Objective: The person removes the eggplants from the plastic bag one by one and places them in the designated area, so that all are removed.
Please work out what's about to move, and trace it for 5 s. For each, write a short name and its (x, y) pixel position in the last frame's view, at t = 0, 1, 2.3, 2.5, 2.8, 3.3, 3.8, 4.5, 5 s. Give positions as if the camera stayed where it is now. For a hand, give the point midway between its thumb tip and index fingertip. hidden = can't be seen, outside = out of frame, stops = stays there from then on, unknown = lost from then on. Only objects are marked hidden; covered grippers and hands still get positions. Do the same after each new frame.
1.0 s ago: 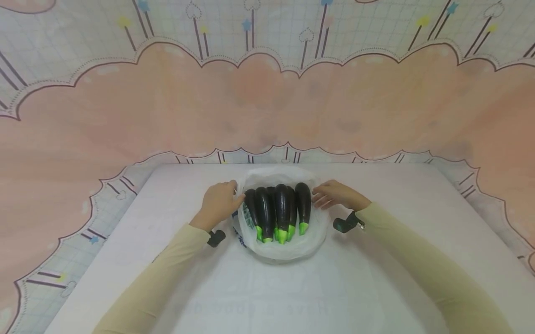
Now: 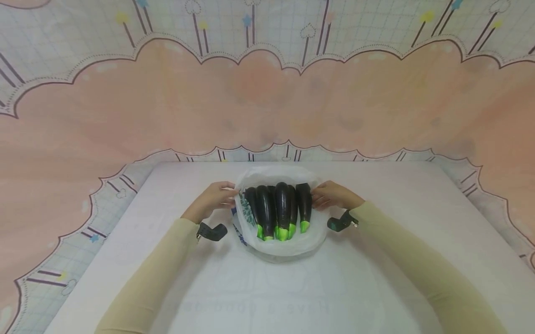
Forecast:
dark purple eggplant with green stem: (304, 205) (303, 205) (303, 203) (304, 203) (305, 200) (307, 196) (315, 185) (337, 175) (346, 173)
left hand: (232, 191) (234, 190) (230, 181) stops
right hand: (306, 195) (302, 195) (301, 194) (302, 193) (304, 192) (305, 187) (315, 175) (338, 167) (345, 164)

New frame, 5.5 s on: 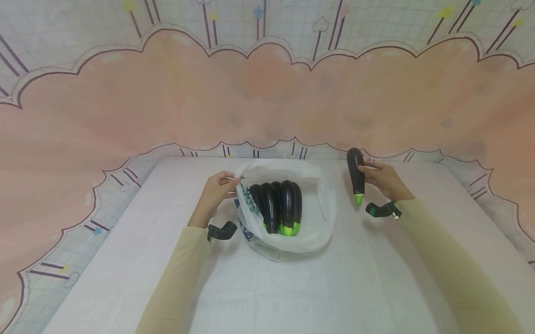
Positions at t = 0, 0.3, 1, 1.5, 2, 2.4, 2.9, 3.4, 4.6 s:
right hand: (355, 165) (355, 168) (355, 170) (353, 172) (351, 175) (348, 176) (346, 180) (348, 180) (335, 189)

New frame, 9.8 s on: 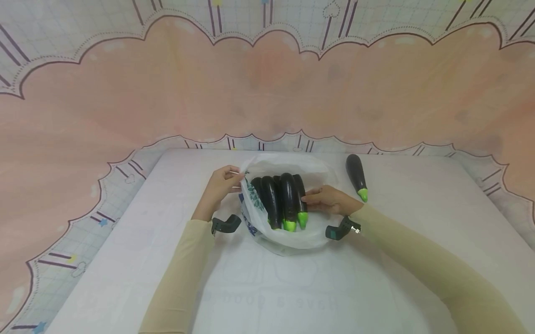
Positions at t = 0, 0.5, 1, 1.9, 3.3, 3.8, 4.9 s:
dark purple eggplant with green stem: (300, 199) (302, 198) (306, 198) (312, 191) (347, 166) (371, 162) (389, 166)
right hand: (298, 200) (302, 197) (306, 199) (313, 193) (346, 170) (369, 166) (385, 171)

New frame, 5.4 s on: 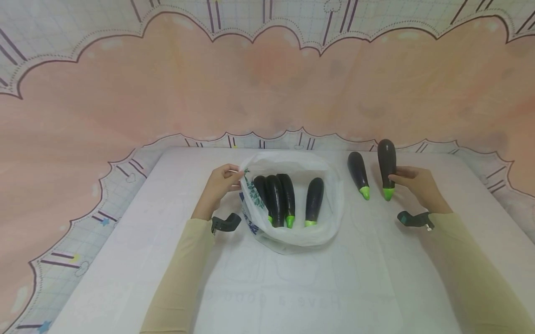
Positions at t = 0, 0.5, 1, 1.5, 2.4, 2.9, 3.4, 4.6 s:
dark purple eggplant with green stem: (387, 168) (384, 171) (379, 173) stops
right hand: (385, 172) (382, 172) (379, 174) (377, 174) (377, 178) (381, 173) (378, 174) (340, 187)

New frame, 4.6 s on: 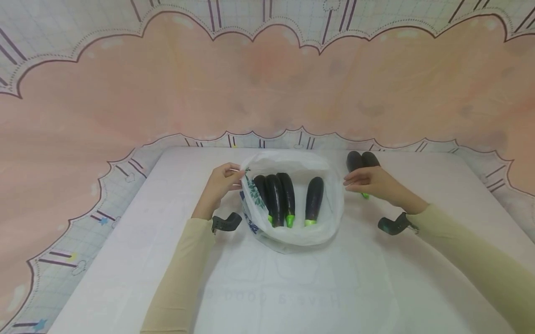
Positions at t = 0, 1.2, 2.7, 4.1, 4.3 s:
dark purple eggplant with green stem: (314, 199) (314, 199) (301, 200) (298, 197) (298, 197)
right hand: (340, 185) (321, 198) (304, 198) (300, 191) (300, 191)

